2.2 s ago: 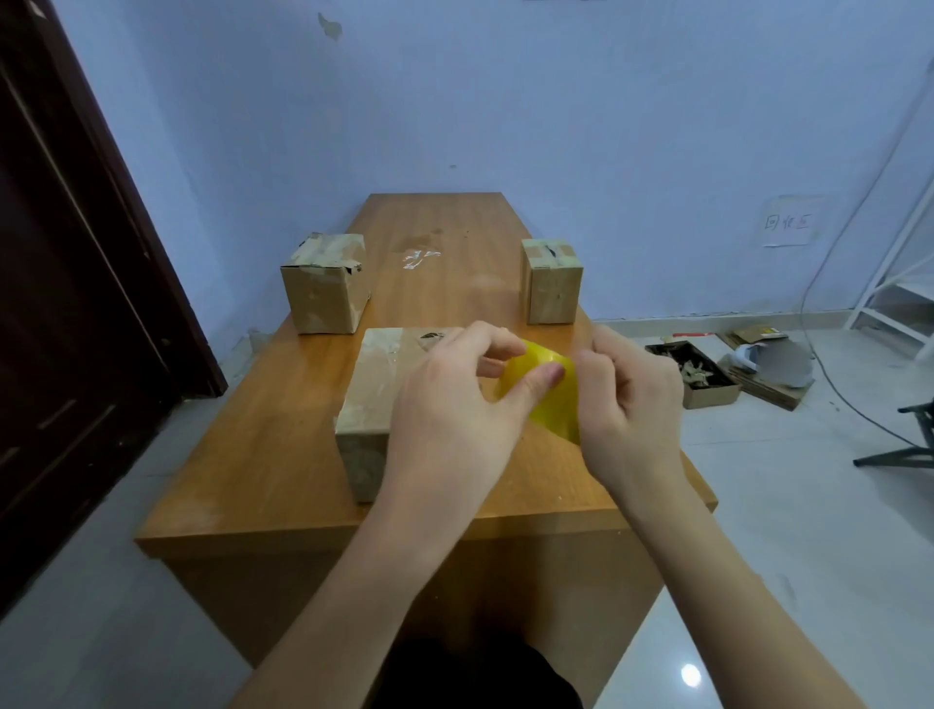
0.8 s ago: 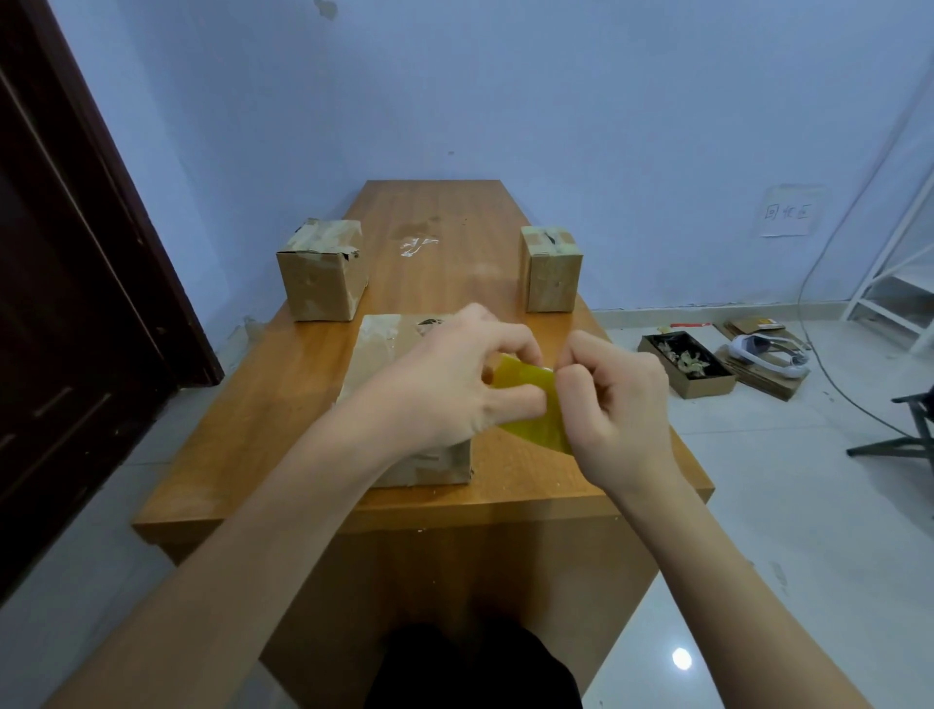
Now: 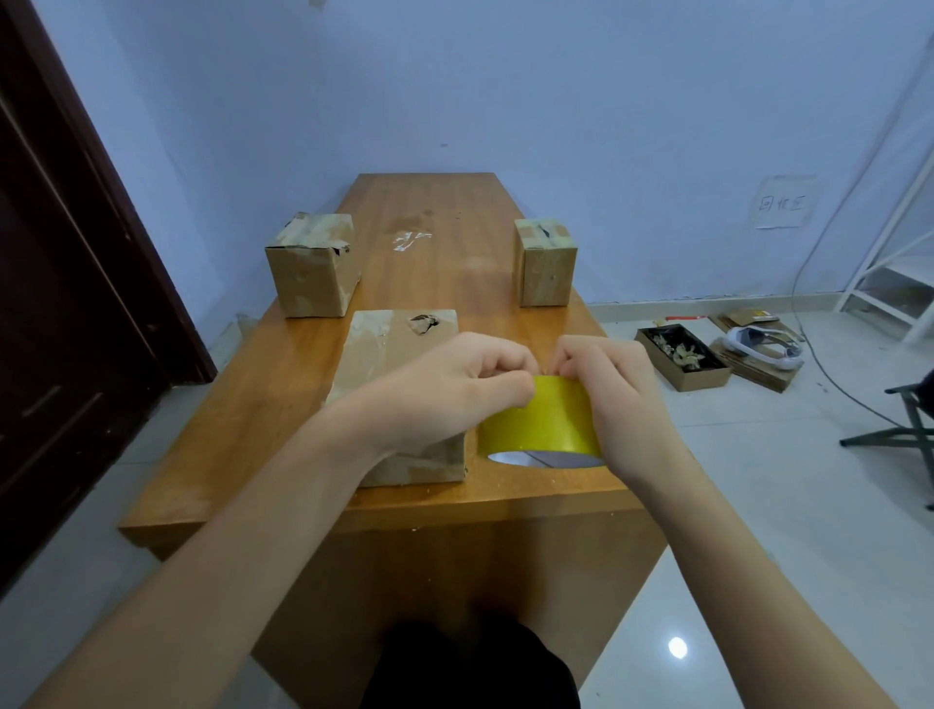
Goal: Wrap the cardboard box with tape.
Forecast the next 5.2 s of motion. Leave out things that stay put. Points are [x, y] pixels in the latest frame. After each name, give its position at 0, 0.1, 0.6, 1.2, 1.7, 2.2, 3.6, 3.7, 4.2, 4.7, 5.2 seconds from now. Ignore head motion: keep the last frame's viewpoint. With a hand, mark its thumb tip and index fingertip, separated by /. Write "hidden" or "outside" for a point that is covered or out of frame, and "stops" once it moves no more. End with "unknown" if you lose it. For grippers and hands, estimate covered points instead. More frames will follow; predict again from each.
yellow tape roll: [540, 420] [541, 420] [544, 422] [541, 426] [546, 431] stops
left hand: [538, 385]/[533, 415] [541, 385]/[535, 412] [551, 397]/[537, 410] [532, 390]/[522, 407] [553, 409]/[521, 423] [530, 405]/[529, 424] [521, 392]/[521, 408] [518, 391]/[525, 410] [530, 399]/[523, 413] [518, 401]/[517, 410] [530, 415]/[533, 418]

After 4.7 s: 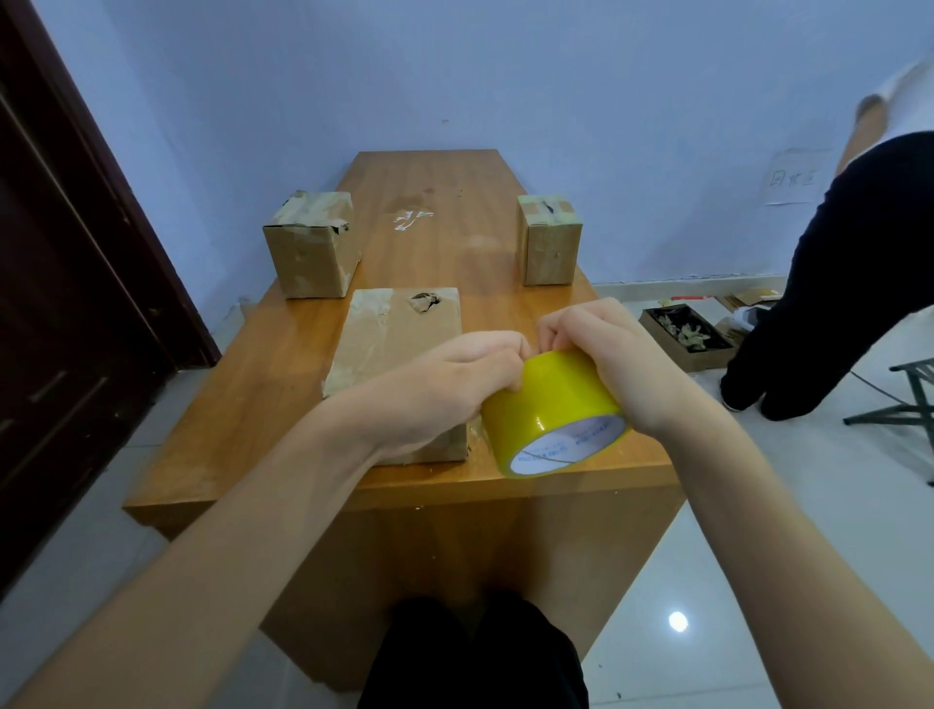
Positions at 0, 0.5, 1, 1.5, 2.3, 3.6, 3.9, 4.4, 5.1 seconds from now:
yellow tape roll: [552, 412] [552, 414] [554, 417] [558, 373] [543, 378] [548, 381] [548, 383] [547, 378] [539, 384]
left hand: [521, 377]/[520, 386] [533, 391]/[536, 394] [529, 396]/[544, 401] [541, 366]/[527, 318] [518, 352]/[511, 339] [527, 364]/[518, 334] [524, 359]/[516, 357] [513, 340]/[505, 355] [517, 363]/[510, 359]
right hand: [549, 337]/[570, 361] [548, 339]/[570, 364] [547, 343]/[574, 366] [590, 312]/[600, 357] [576, 324]/[584, 373] [587, 325]/[603, 373] [582, 325]/[594, 374] [577, 322]/[588, 373] [572, 326]/[587, 374]

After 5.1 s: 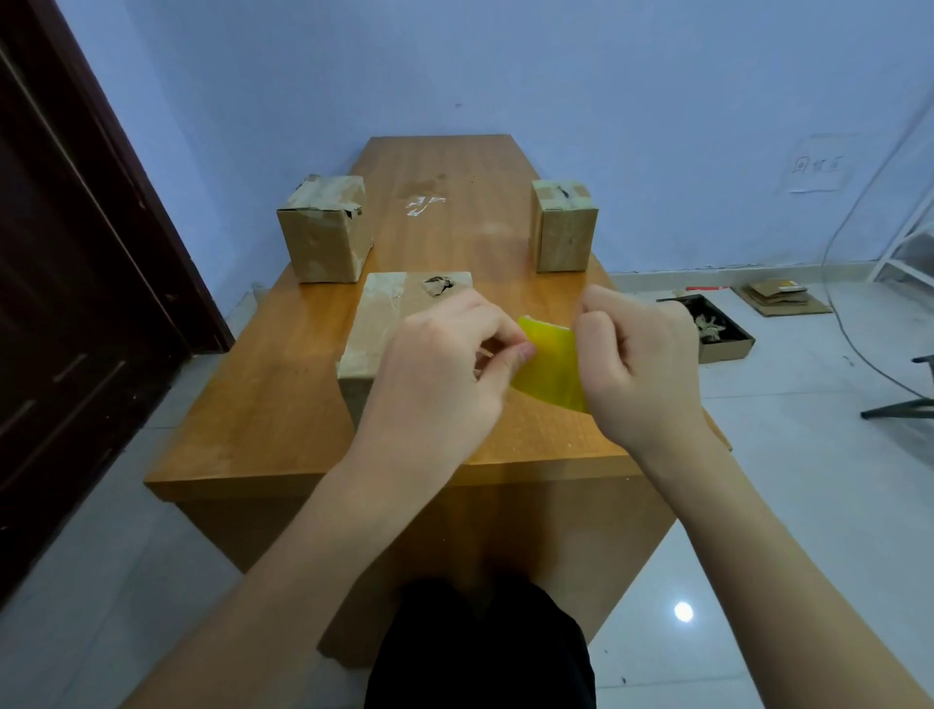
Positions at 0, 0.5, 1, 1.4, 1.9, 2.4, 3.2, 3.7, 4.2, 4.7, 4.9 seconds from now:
yellow tape roll: [555, 365] [549, 376] [554, 375] [544, 369] [552, 362] [560, 377] [562, 374] [557, 371] [559, 372] [559, 372] [550, 390]
left hand: [532, 344]/[525, 340] [533, 352]/[519, 360] [523, 340]/[511, 350] [522, 346]/[523, 317] [531, 330]/[521, 343] [542, 343]/[529, 354] [538, 348]/[526, 350] [534, 347]/[531, 323] [533, 344]/[518, 349] [550, 339]/[541, 317] [542, 362]/[556, 355]
right hand: [590, 307]/[604, 355] [574, 319]/[590, 361] [586, 319]/[605, 360] [582, 312]/[594, 357] [587, 304]/[603, 349] [589, 321]/[602, 368] [597, 320]/[615, 364] [598, 313]/[614, 359] [594, 314]/[616, 355] [599, 310]/[613, 360] [575, 325]/[589, 375]

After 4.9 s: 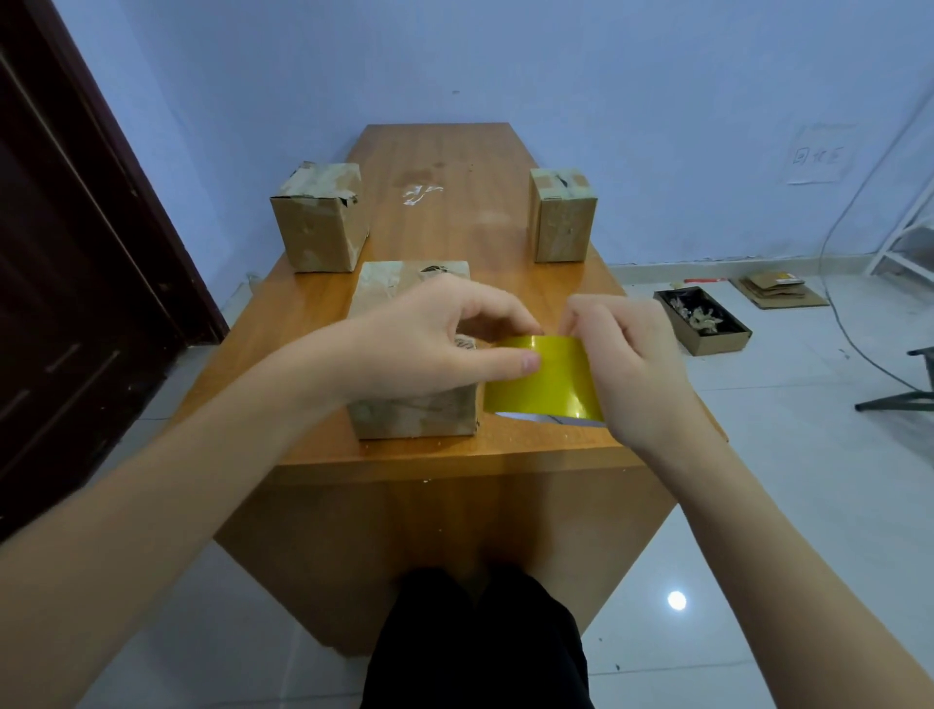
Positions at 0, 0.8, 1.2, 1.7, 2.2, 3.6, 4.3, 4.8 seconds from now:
yellow tape roll: [547, 380] [550, 414] [551, 422] [549, 430] [566, 406] [574, 380] [569, 389] [598, 375]
left hand: [540, 352]/[554, 344] [529, 398]/[523, 407] [527, 412]/[540, 405] [523, 405]/[525, 410] [546, 395]/[562, 362] [542, 340]/[526, 352] [532, 355]/[512, 364] [547, 317]/[532, 330]
right hand: [574, 314]/[588, 365] [549, 337]/[583, 376] [542, 347]/[580, 382] [538, 348]/[569, 387] [573, 336]/[600, 372] [594, 312]/[631, 343] [584, 322]/[618, 353] [587, 334]/[644, 350]

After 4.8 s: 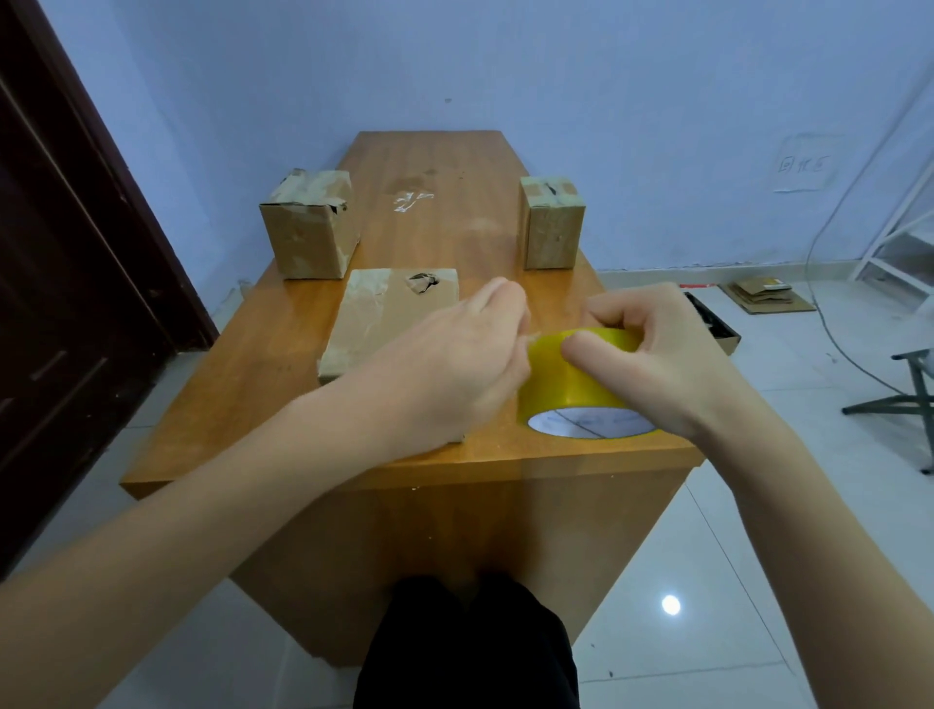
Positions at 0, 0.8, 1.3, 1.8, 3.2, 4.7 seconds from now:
yellow tape roll: [581, 383] [562, 385] [579, 384] [600, 389] [539, 334] [530, 341]
left hand: [531, 325]/[516, 338] [530, 321]/[516, 344] [467, 322]/[467, 338] [531, 382]/[547, 320] [425, 294]/[422, 316] [381, 311]/[373, 322]
right hand: [569, 343]/[626, 359] [556, 316]/[624, 367] [619, 315]/[661, 373] [625, 307]/[655, 369] [534, 297]/[539, 309] [489, 311]/[571, 314]

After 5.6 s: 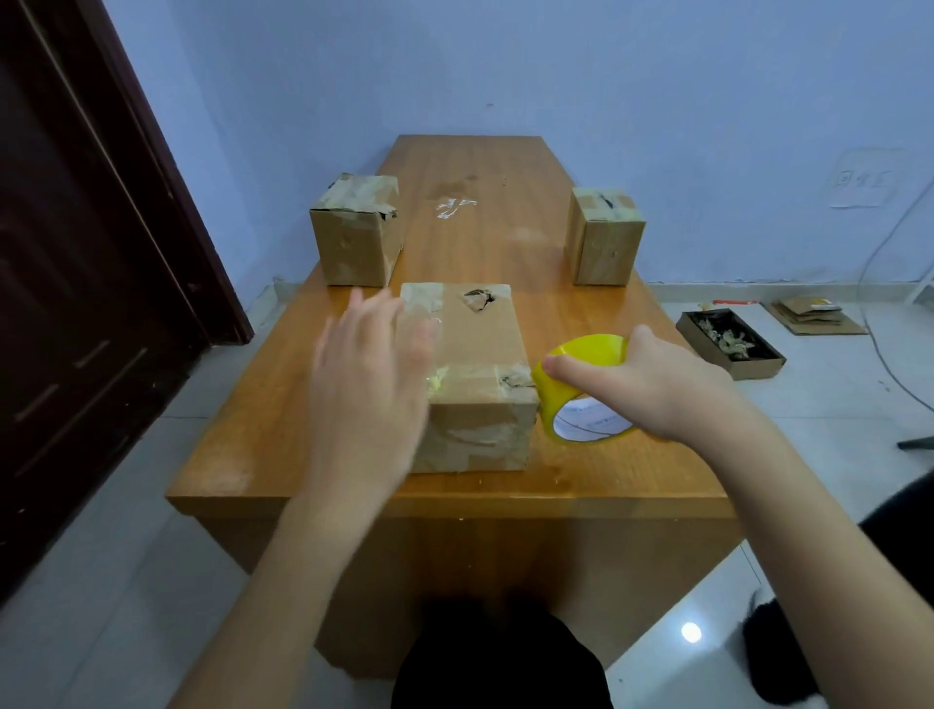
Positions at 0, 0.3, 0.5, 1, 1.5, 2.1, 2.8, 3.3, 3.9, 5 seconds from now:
yellow tape roll: [587, 389] [590, 392] [591, 394] [590, 396] [578, 392] [547, 305] [542, 314] [526, 314] [547, 318] [615, 355]
long cardboard box with torn holes: [464, 374] [464, 374] [464, 374] [464, 374] [449, 365] [523, 387] [483, 388] [479, 389] [481, 383] [484, 366]
left hand: [437, 311]/[419, 291] [530, 418]/[498, 375] [531, 414]/[504, 367] [521, 420]/[460, 335] [505, 430]/[508, 351] [524, 379]/[475, 316] [488, 390]/[448, 311] [468, 386]/[452, 355] [473, 391]/[456, 352] [507, 402]/[522, 353]
right hand: [542, 353]/[618, 361] [548, 354]/[621, 365] [549, 353]/[616, 370] [550, 353]/[616, 375] [552, 343]/[608, 343] [545, 313]/[555, 308] [555, 315]/[565, 307] [554, 328]/[563, 321] [565, 327]/[575, 318] [617, 377]/[613, 357]

